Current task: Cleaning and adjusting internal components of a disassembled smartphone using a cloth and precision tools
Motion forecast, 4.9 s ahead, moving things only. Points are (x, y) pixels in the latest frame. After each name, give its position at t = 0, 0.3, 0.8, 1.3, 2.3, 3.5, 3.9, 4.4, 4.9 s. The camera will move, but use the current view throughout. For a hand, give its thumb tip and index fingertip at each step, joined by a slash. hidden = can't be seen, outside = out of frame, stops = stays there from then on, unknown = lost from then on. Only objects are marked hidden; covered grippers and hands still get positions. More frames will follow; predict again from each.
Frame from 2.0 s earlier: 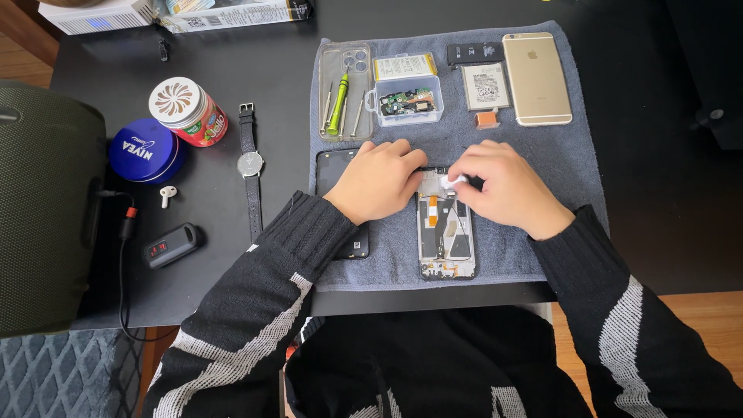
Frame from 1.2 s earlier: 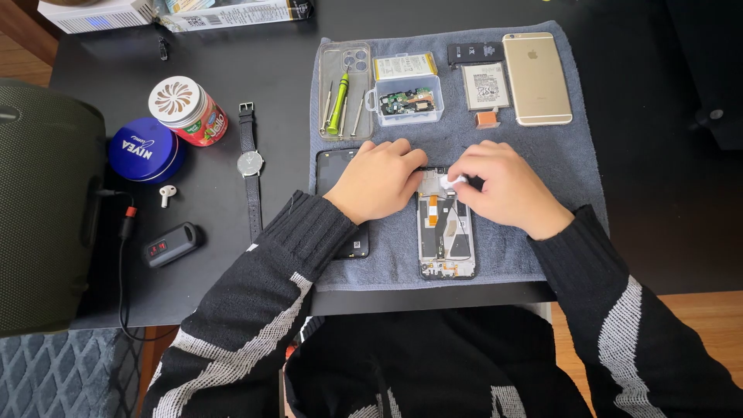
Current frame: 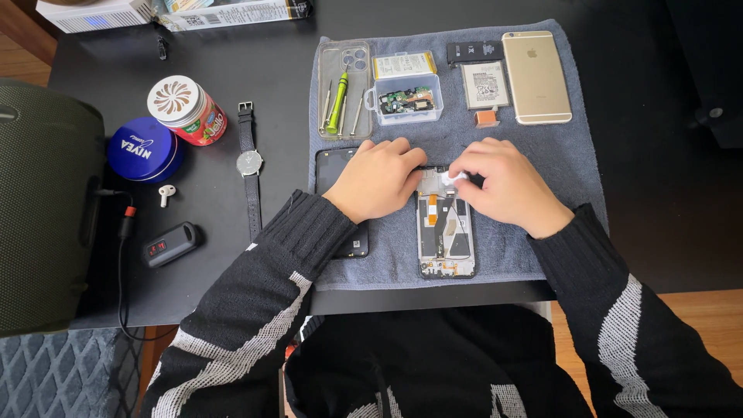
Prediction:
small white cleaning cloth: (453, 178) (451, 180) (450, 181) (450, 177) (448, 178) (437, 180) (438, 181) (518, 132) (520, 147)
left hand: (418, 174)/(416, 170) (418, 174)/(416, 170) (418, 174)/(416, 170) (418, 175)/(416, 170) (418, 174)/(415, 171) (418, 174)/(415, 171) (418, 175)/(416, 170) (420, 172)/(411, 171) (411, 154)/(411, 148)
right hand: (460, 180)/(455, 181) (459, 185)/(453, 183) (459, 185)/(452, 182) (460, 182)/(454, 177) (457, 182)/(451, 182) (450, 178)/(441, 182) (452, 179)/(443, 183) (519, 141)/(519, 139) (521, 157)/(515, 146)

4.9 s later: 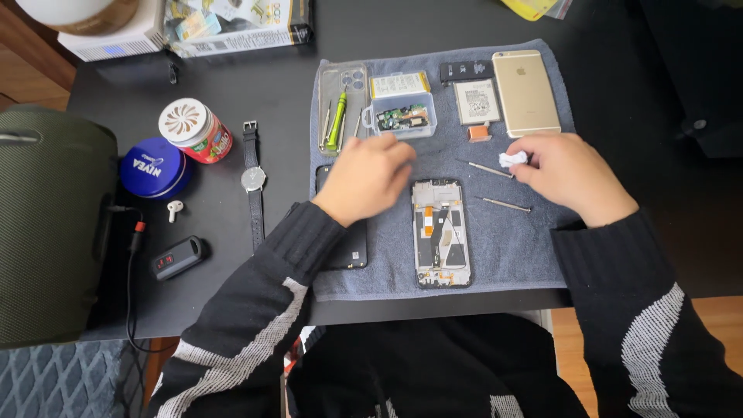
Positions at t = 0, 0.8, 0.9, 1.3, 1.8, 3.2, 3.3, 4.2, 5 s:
small white cleaning cloth: (512, 159) (514, 160) (514, 159) (520, 158) (525, 213) (493, 228) stops
left hand: (407, 168)/(407, 162) (390, 128)/(393, 118) (387, 128)/(389, 119) (441, 151)/(444, 146) (487, 241)/(492, 220) (481, 239)/(478, 221) stops
right hand: (514, 169)/(508, 158) (517, 170)/(508, 158) (518, 169)/(509, 157) (523, 168)/(515, 155) (523, 217)/(513, 210) (502, 225)/(496, 228) stops

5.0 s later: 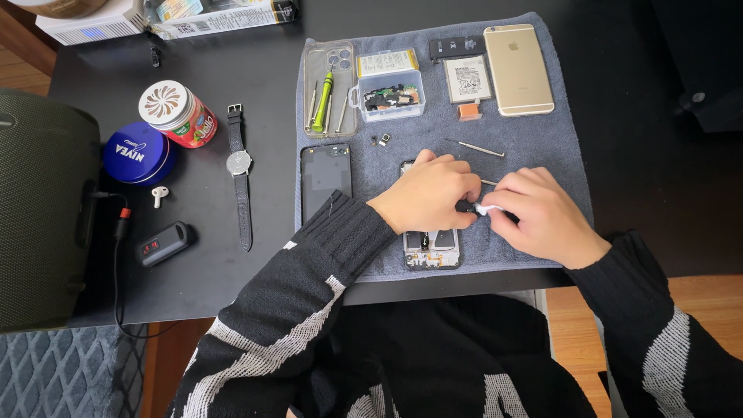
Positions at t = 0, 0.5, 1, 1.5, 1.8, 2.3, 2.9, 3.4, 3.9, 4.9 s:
small white cleaning cloth: (488, 209) (484, 211) (485, 209) (489, 208) (490, 208) (490, 209) (490, 207) (487, 208) (486, 209) (513, 188)
small green circuit board: (469, 208) (468, 208) (468, 208) (470, 208) (470, 208) (470, 208) (470, 208) (468, 207) (468, 207) (485, 204)
left hand: (470, 220)/(468, 202) (470, 219)/(466, 203) (469, 220)/(467, 203) (469, 219)/(467, 203) (469, 220)/(467, 202) (470, 221)/(466, 203) (469, 220)/(467, 203) (469, 221)/(467, 203) (469, 220)/(467, 203) (478, 197)/(469, 209)
right hand: (492, 205)/(489, 210) (490, 207)/(487, 212) (492, 206)/(486, 210) (495, 205)/(489, 207) (495, 205)/(489, 207) (494, 205)/(489, 210) (494, 204)/(487, 206) (493, 205)/(487, 209) (493, 206)/(486, 208) (517, 187)/(507, 187)

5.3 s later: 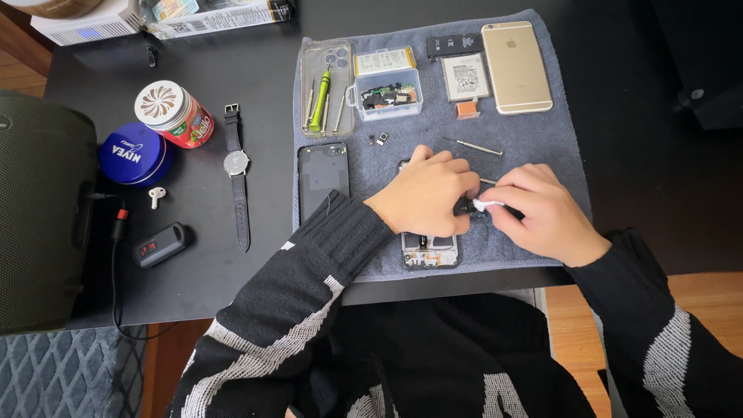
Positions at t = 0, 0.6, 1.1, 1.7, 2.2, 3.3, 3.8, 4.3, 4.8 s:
small white cleaning cloth: (485, 204) (482, 210) (484, 210) (485, 215) (527, 174) (507, 166) stops
small green circuit board: (470, 209) (466, 208) (465, 208) (467, 208) (475, 209) (488, 198) (441, 238) (415, 261) (418, 260)
left hand: (463, 219)/(466, 201) (468, 220)/(465, 203) (469, 220)/(465, 204) (468, 221)/(465, 204) (469, 221)/(463, 208) (472, 195)/(471, 189) (421, 242)/(414, 232) (392, 265)/(382, 275) (403, 265)/(398, 271)
right hand: (493, 202)/(484, 201) (490, 205)/(486, 208) (491, 206)/(487, 211) (489, 209)/(487, 215) (526, 175)/(521, 176) (497, 200)/(500, 199) (460, 243)/(461, 240) (434, 265)/(437, 262) (430, 265)/(432, 262)

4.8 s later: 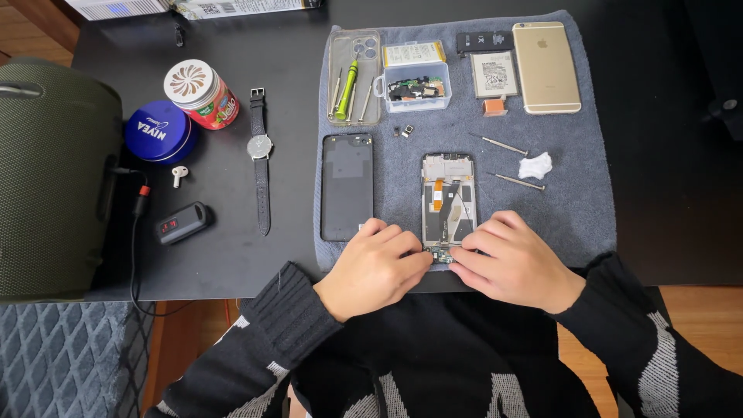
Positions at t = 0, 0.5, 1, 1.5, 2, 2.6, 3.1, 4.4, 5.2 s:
left hand: (427, 258)/(421, 264) (426, 256)/(421, 262) (426, 258)/(423, 264) (425, 258)/(422, 264) (424, 253)/(426, 253) (427, 257)/(428, 244) (429, 257)/(428, 243) (430, 244)/(443, 218) (428, 236)/(447, 210)
right hand: (452, 260)/(455, 258) (455, 261)/(455, 262) (456, 261)/(456, 263) (455, 259)/(461, 264) (462, 247)/(460, 252) (457, 249)/(454, 246) (446, 237)/(440, 235) (460, 239)/(467, 238) (461, 239)/(467, 238)

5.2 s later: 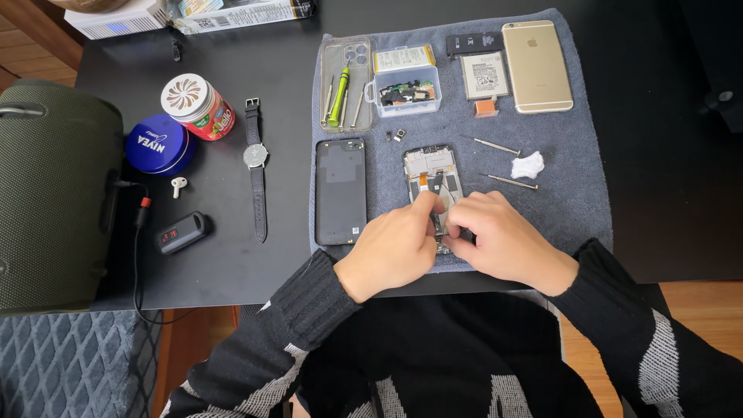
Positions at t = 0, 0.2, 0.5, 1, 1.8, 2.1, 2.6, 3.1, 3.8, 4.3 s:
right hand: (454, 241)/(460, 239) (454, 240)/(460, 239) (453, 242)/(458, 239) (454, 241)/(457, 240) (452, 242)/(455, 239) (452, 241)/(457, 240) (453, 245)/(459, 239) (453, 245)/(464, 240) (466, 222)/(467, 221) (469, 229)/(470, 220)

